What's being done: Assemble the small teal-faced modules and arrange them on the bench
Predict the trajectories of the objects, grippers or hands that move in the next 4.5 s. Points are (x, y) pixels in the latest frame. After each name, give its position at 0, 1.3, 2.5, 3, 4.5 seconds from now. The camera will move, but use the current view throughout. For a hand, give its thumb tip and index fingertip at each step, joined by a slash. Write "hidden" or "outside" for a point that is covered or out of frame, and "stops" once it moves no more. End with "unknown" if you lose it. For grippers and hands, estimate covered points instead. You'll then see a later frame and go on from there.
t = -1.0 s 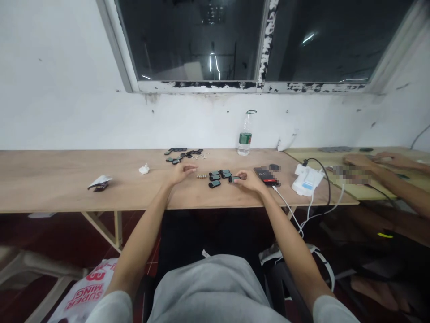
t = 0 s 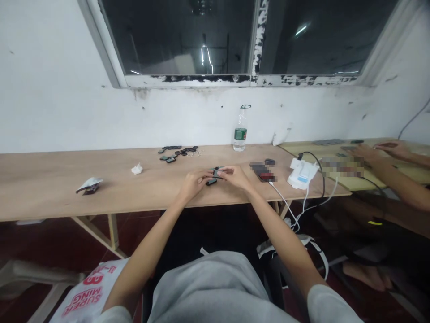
teal-faced black module: (218, 173) (225, 179) (226, 178) (226, 178) hidden
left hand: (213, 178)/(216, 177) (282, 246)/(261, 203) (298, 284)/(267, 221) (246, 252)/(257, 240) (207, 180)/(213, 177)
right hand: (216, 173)/(217, 173) (226, 177)/(226, 178) (233, 180)/(225, 174) (227, 171)/(224, 172) (212, 178)/(209, 176)

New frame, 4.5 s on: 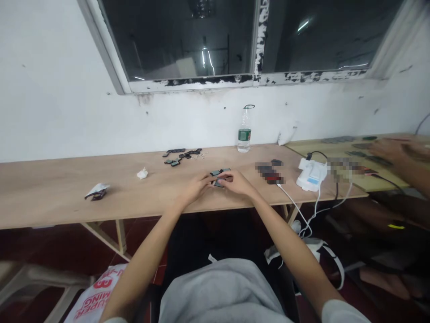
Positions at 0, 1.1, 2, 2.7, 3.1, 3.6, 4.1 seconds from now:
left hand: (213, 184)/(219, 180) (216, 186)/(217, 178) (215, 237)/(214, 232) (220, 201)/(221, 201) (215, 184)/(216, 181) (215, 186)/(216, 182) (216, 184)/(213, 179)
right hand: (218, 181)/(215, 179) (217, 185)/(214, 184) (219, 183)/(217, 181) (219, 183)/(217, 181) (217, 182)/(218, 181) (217, 182)/(216, 182) (232, 173)/(225, 173)

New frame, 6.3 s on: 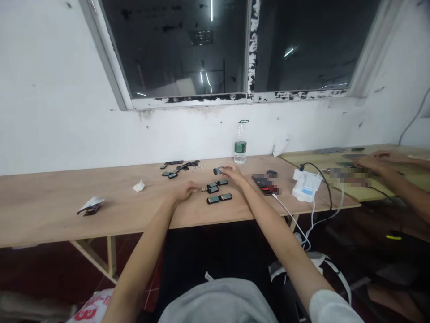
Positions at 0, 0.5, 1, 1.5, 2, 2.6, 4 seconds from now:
teal-faced black module: (218, 170) (218, 174) (217, 174) (216, 175) (215, 177) (226, 186) hidden
left hand: (197, 191)/(203, 188) (195, 190)/(197, 188) (197, 191)/(196, 189) (214, 174)/(216, 173) (215, 178)/(214, 176) (217, 184)/(215, 180) (201, 194)/(202, 184)
right hand: (219, 169)/(223, 169) (219, 173)/(222, 171) (218, 174)/(221, 172) (217, 174)/(221, 172) (216, 176)/(219, 176) (225, 183)/(227, 182) (212, 189)/(213, 189)

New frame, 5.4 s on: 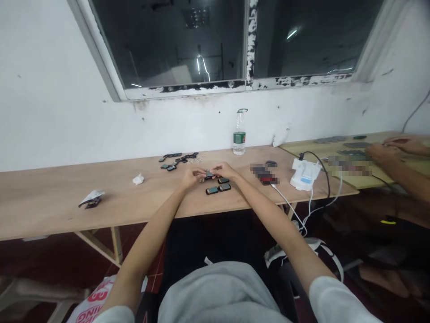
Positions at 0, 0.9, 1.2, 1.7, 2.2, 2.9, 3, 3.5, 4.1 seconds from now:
teal-faced black module: (209, 175) (212, 183) stops
left hand: (207, 175)/(206, 174) (213, 192)/(214, 185) (214, 192)/(214, 187) (205, 181)/(204, 178) (203, 179)/(202, 177) (213, 170)/(214, 167) (213, 170)/(214, 168) (215, 169)/(211, 168) (210, 173)/(207, 171)
right hand: (209, 172)/(209, 173) (223, 186)/(220, 184) (223, 188)/(220, 188) (220, 174)/(221, 173) (218, 173)/(221, 171) (217, 166)/(217, 167) (216, 165)/(217, 166) (215, 165)/(215, 168) (223, 167)/(224, 169)

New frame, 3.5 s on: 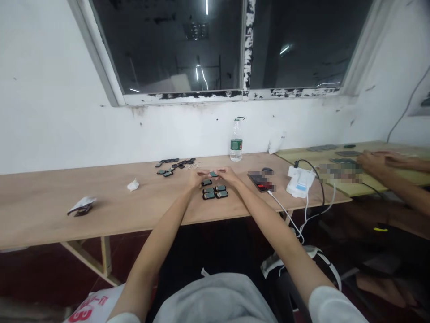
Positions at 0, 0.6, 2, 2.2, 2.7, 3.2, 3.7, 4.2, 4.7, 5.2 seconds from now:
teal-faced black module: (212, 174) (220, 177) (220, 183) stops
teal-faced black module: (206, 183) (206, 183) (207, 178) stops
left hand: (212, 175)/(209, 174) (207, 179)/(204, 177) (200, 186)/(200, 183) (199, 186)/(199, 184) (208, 180)/(209, 177) stops
right hand: (213, 171)/(213, 174) (221, 173)/(221, 175) (207, 180)/(207, 177) (208, 176)/(209, 172) stops

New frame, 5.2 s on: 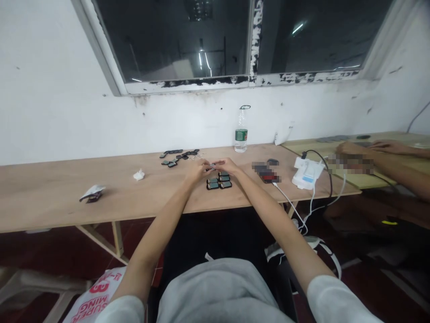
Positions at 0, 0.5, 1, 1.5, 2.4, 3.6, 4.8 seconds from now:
teal-faced black module: (210, 167) (211, 166) (210, 167) (211, 166) (217, 163) (210, 166) (212, 176)
left hand: (212, 170)/(213, 168) (212, 168)/(213, 168) (212, 169)/(213, 169) (212, 169)/(213, 168) (199, 178)/(197, 176) (208, 167)/(208, 166) (205, 170)/(200, 174)
right hand: (211, 167)/(212, 164) (212, 165)/(212, 163) (211, 167)/(211, 164) (211, 167)/(213, 163) (218, 161)/(220, 159) (209, 165)/(212, 164) (226, 165)/(226, 167)

